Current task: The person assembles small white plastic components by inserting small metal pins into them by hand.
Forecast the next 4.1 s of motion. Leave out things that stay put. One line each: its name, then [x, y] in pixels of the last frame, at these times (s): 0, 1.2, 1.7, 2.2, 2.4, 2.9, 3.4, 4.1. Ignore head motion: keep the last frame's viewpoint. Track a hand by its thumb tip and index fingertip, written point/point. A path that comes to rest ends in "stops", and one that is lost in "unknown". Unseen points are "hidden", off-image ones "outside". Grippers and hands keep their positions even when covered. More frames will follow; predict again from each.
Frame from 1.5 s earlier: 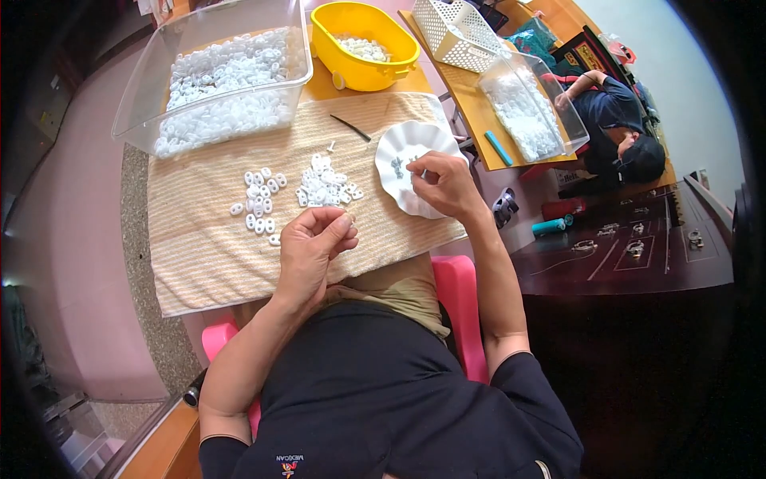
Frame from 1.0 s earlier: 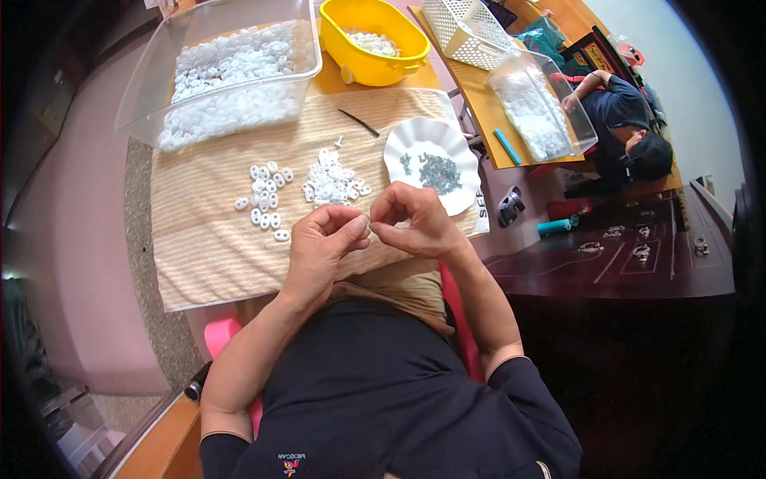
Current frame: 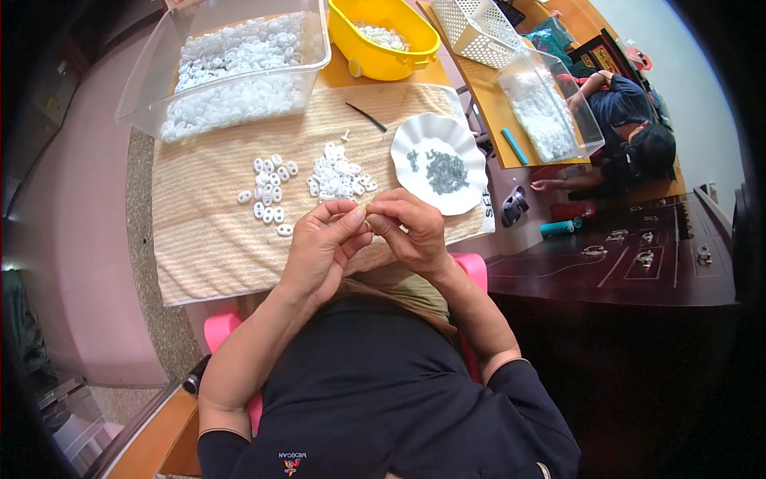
small white plastic ring plunger: [364, 206] hidden [378, 199] [377, 200] [376, 200] [377, 203] [378, 199] [376, 194]
right hand: [372, 220]/[372, 211] [394, 196]/[389, 198] [392, 198]/[387, 198] [386, 198]/[381, 199] [386, 198]/[381, 203] [388, 200]/[382, 209] [396, 198]/[385, 201] [385, 163]/[387, 158]

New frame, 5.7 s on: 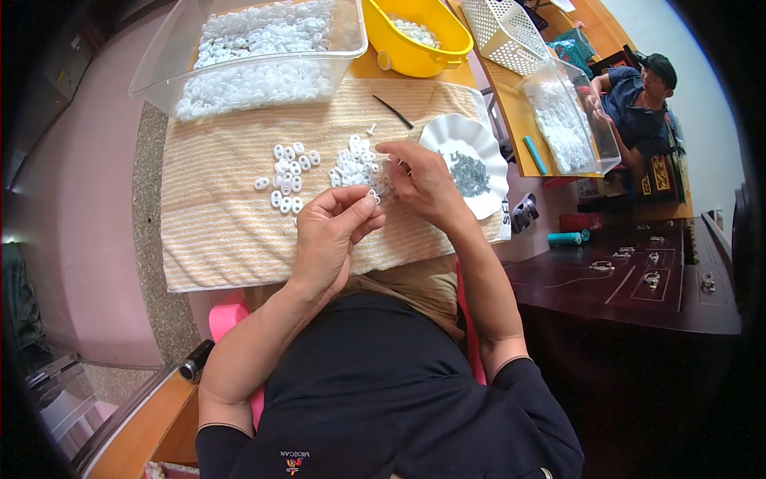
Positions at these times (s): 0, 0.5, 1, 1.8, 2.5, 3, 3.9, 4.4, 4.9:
white oval two-hole plastic housing: hidden [390, 177] [384, 188] [386, 194] [385, 196] [384, 197] [380, 201] stops
right hand: [394, 164]/[385, 149] [390, 183]/[384, 166] [389, 193]/[382, 179] [388, 200]/[379, 188] [389, 204]/[380, 185] [390, 205]/[378, 186] [386, 209]/[373, 189] stops

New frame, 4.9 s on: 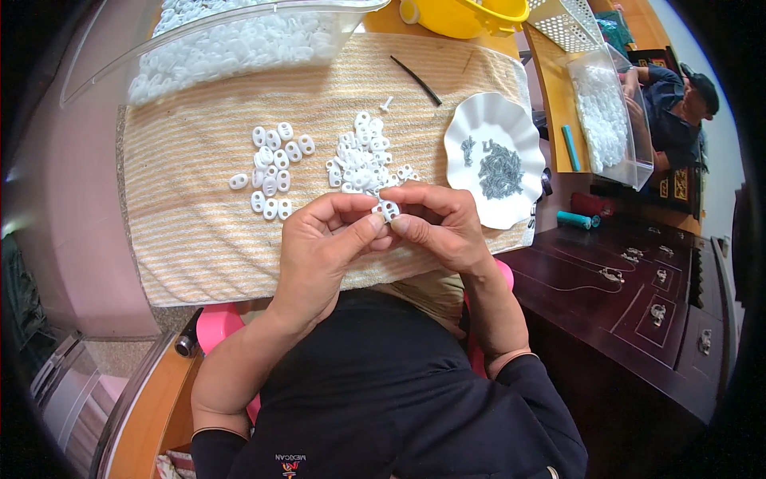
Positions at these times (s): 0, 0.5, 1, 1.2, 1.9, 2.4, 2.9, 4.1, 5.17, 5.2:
small white plastic ring plunger: [379, 211] [383, 213] [390, 218] [392, 222] hidden hidden hidden hidden hidden hidden
white oval two-hole plastic housing: [390, 211] [393, 212] [400, 219] [402, 223] [399, 235] [411, 222] [555, 21] hidden hidden hidden
small white plastic ring plunger: [410, 172] [410, 172] [410, 172] [410, 172] [410, 172] [410, 172] [410, 172] [410, 171] [392, 187] [391, 192]
left hand: [376, 218]/[377, 204] [377, 217]/[379, 206] [385, 223]/[383, 217] [387, 228]/[383, 223] [392, 238]/[386, 236] [394, 233]/[390, 230] [399, 226]/[392, 226] [367, 199]/[362, 199] [386, 205]/[385, 194] [385, 207]/[385, 195]
right hand: [398, 223]/[382, 195] [399, 226]/[384, 196] [408, 232]/[390, 201] [406, 237]/[391, 207] [402, 248]/[390, 220] [411, 233]/[412, 219] [558, 31]/[555, 15] [426, 183]/[421, 161] [403, 203]/[399, 188] [400, 207]/[396, 190]

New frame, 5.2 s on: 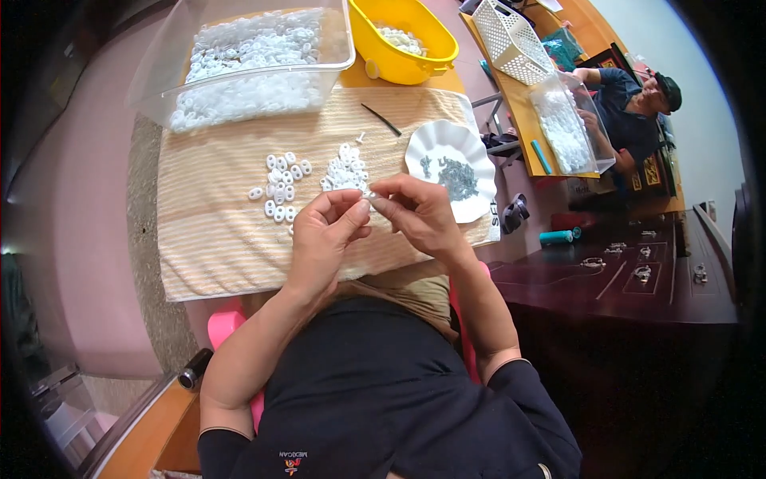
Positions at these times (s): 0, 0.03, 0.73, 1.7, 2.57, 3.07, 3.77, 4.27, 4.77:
small white plastic ring plunger: [369, 195] [369, 198] [386, 234] [388, 224] stops
left hand: [364, 203]/[363, 198] [363, 203]/[363, 198] [376, 218]/[379, 216] [378, 218]/[380, 220] stops
right hand: [377, 203]/[374, 193] [375, 206]/[372, 195] [389, 229]/[385, 219] [425, 187]/[427, 179] [447, 157]/[441, 153] [443, 165]/[442, 160] [448, 172]/[449, 166] [443, 172]/[443, 168] [439, 167]/[433, 161]

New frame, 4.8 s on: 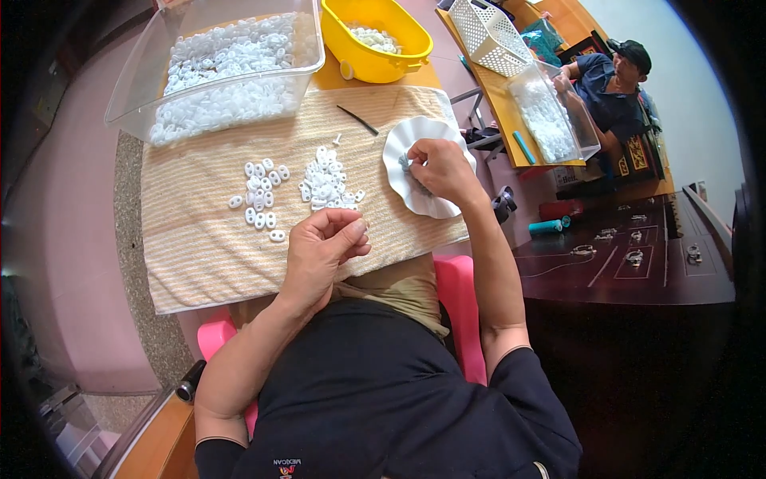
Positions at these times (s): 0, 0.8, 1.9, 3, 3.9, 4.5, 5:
small white plastic ring plunger: [366, 224] [366, 224] [360, 219] [358, 219] [355, 215] [358, 218] [332, 197]
tiny metal spring pin: hidden [419, 164] [366, 217] [363, 219] [362, 214] [364, 217] hidden
left hand: [361, 224]/[360, 218] [360, 223]/[360, 219] [353, 221]/[357, 213] [355, 224]/[358, 215] [349, 219]/[351, 210] [355, 223]/[359, 214] [327, 203]/[329, 193]
right hand: [420, 164]/[414, 158] [424, 171]/[421, 164] [372, 218]/[366, 217] [368, 222]/[366, 225] [369, 219]/[360, 212] [368, 219]/[362, 222] [371, 207]/[365, 201]

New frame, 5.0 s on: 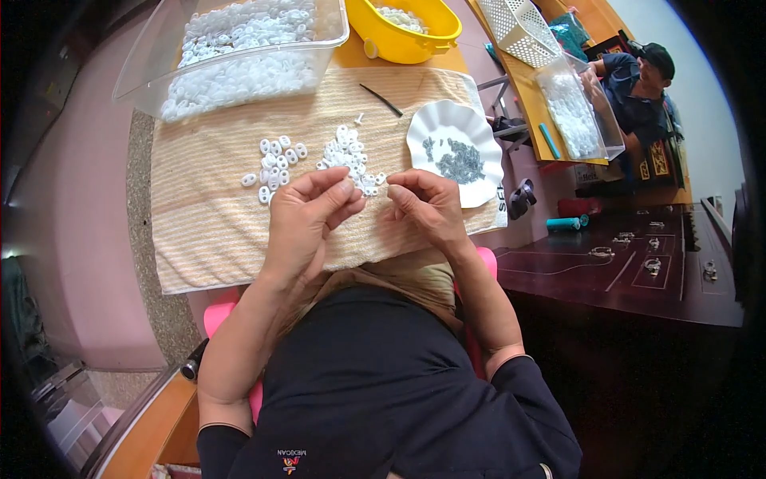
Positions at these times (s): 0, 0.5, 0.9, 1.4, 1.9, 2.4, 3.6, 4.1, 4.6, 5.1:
small white plastic ring plunger: [351, 178] [328, 164] [318, 157] [322, 158] [332, 166] [339, 170] [352, 183] [356, 187] [358, 190] [361, 192]
left hand: [345, 184]/[348, 174] [321, 170]/[322, 160] [311, 164]/[313, 154] [314, 166]/[316, 154] [324, 173]/[324, 162] [333, 177]/[333, 168] [346, 187]/[346, 177] [352, 191]/[352, 182] unknown
right hand: [391, 190]/[385, 185] [373, 202]/[374, 190] [347, 208]/[351, 194] [347, 199]/[354, 196] [366, 188]/[368, 184] [369, 194]/[365, 186] [375, 196]/[367, 175] [379, 196]/[370, 173] stops

